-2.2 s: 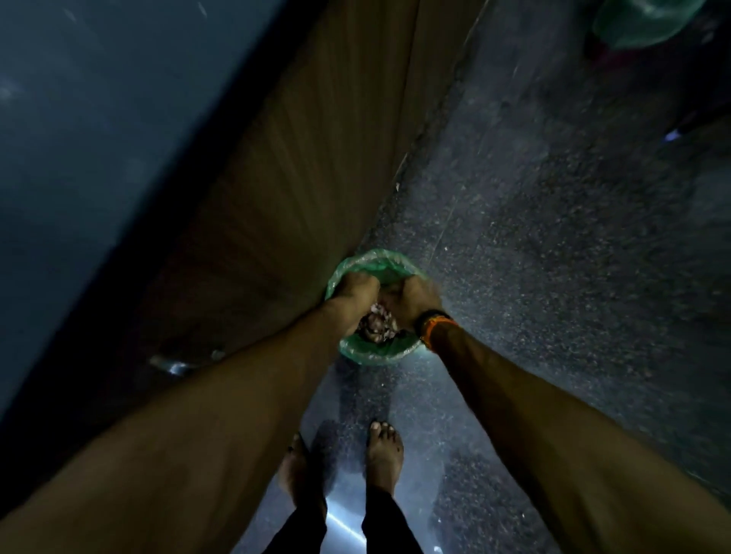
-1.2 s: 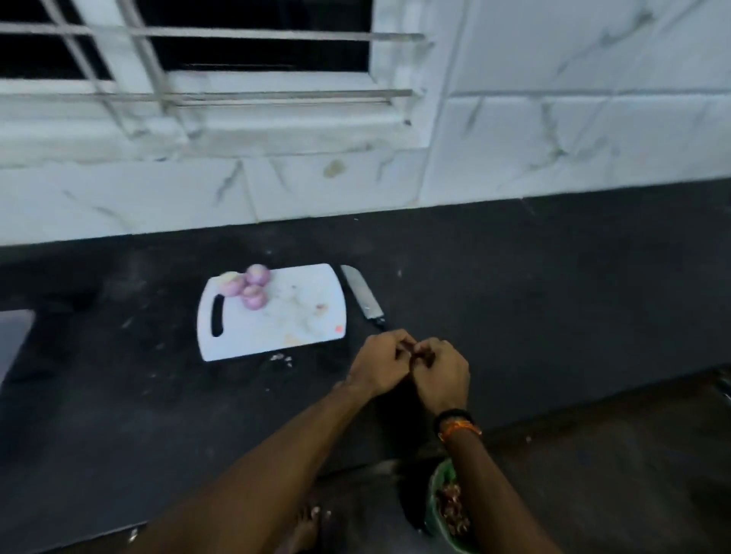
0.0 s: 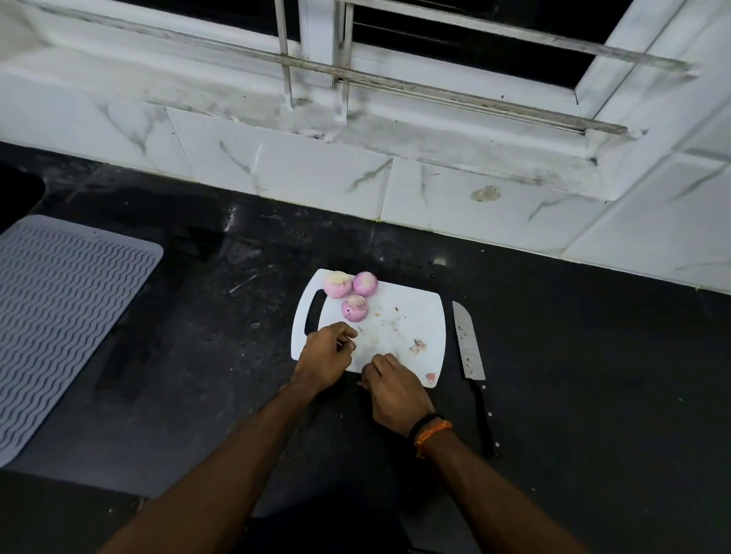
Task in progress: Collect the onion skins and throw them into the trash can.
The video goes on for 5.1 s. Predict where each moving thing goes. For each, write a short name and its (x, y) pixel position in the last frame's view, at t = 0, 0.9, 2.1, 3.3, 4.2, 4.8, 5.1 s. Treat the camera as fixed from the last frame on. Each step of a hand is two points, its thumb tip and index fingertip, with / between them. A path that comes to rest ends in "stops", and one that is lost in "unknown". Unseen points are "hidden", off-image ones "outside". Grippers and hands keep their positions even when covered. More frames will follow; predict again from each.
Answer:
onion skin scraps: (418, 346) (398, 354) hidden hidden (392, 354) (387, 356) (381, 357)
left hand: (347, 345)/(354, 338) (376, 355)/(374, 339) (372, 382)/(372, 342) (395, 367)/(394, 340) (349, 352)/(372, 329) (351, 345)/(365, 328) (351, 327)/(364, 324)
right hand: (366, 384)/(366, 380) (382, 356)/(385, 355) (394, 372)/(384, 350) (398, 364)/(395, 356) (415, 364)/(404, 340) (390, 385)/(381, 366) (407, 380)/(404, 372)

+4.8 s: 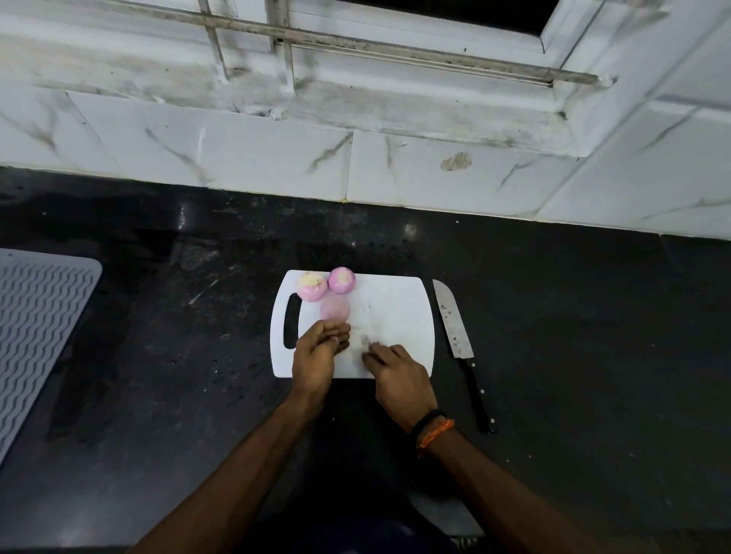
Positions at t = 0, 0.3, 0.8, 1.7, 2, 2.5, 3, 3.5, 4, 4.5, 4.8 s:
onion skin scraps: (372, 347) (367, 350) (356, 354) (315, 350) (310, 350) (297, 347) (303, 346) (313, 352) (318, 354) stops
left hand: (334, 345)/(347, 324) (332, 326)/(345, 321) (330, 314)/(376, 326) (290, 317)/(334, 319) (285, 318)/(329, 319) (267, 314)/(312, 313) (272, 312)/(317, 313) (287, 317)/(332, 320) (291, 318)/(335, 322) stops
right hand: (380, 379)/(368, 361) (397, 370)/(393, 363) (364, 356)/(343, 345) (406, 359)/(399, 350) (414, 345)/(404, 325) (389, 363)/(376, 340) (356, 382)/(338, 359) (393, 368)/(380, 348) (379, 385)/(372, 376) (384, 355)/(382, 350) (377, 344)/(381, 340)

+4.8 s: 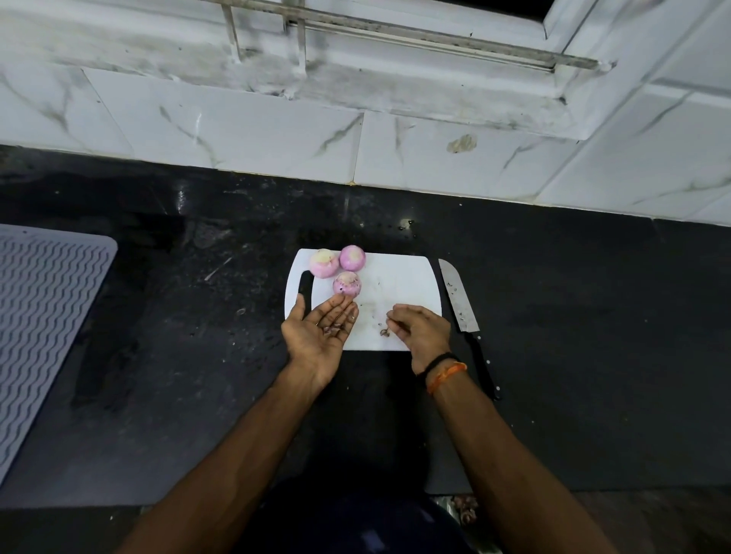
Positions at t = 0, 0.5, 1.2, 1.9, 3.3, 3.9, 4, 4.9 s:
onion skin scraps: (331, 329) (333, 329) (337, 330) (368, 338) (497, 516) (464, 496) stops
left hand: (307, 294)/(347, 300) (309, 293)/(347, 300) (311, 295)/(350, 303) (346, 310)/(385, 323) (565, 505)/(566, 533) (510, 480)/(507, 499) (511, 479)/(508, 500) (523, 540)/(527, 536)
right hand: (389, 317)/(392, 312) (392, 338)/(381, 326) (380, 337)/(381, 329) (389, 342)/(382, 336) outside (490, 549)/(512, 525) (491, 544)/(511, 516) (544, 550)/(543, 551)

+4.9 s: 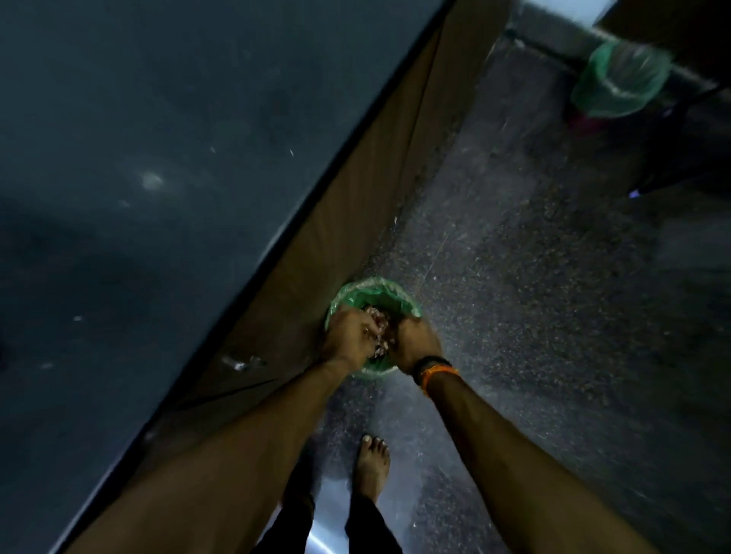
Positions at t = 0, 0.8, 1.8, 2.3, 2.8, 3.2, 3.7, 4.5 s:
left hand: (372, 346)/(374, 337) outside outside outside outside outside outside outside
right hand: (387, 335)/(394, 330) outside outside outside outside outside outside outside

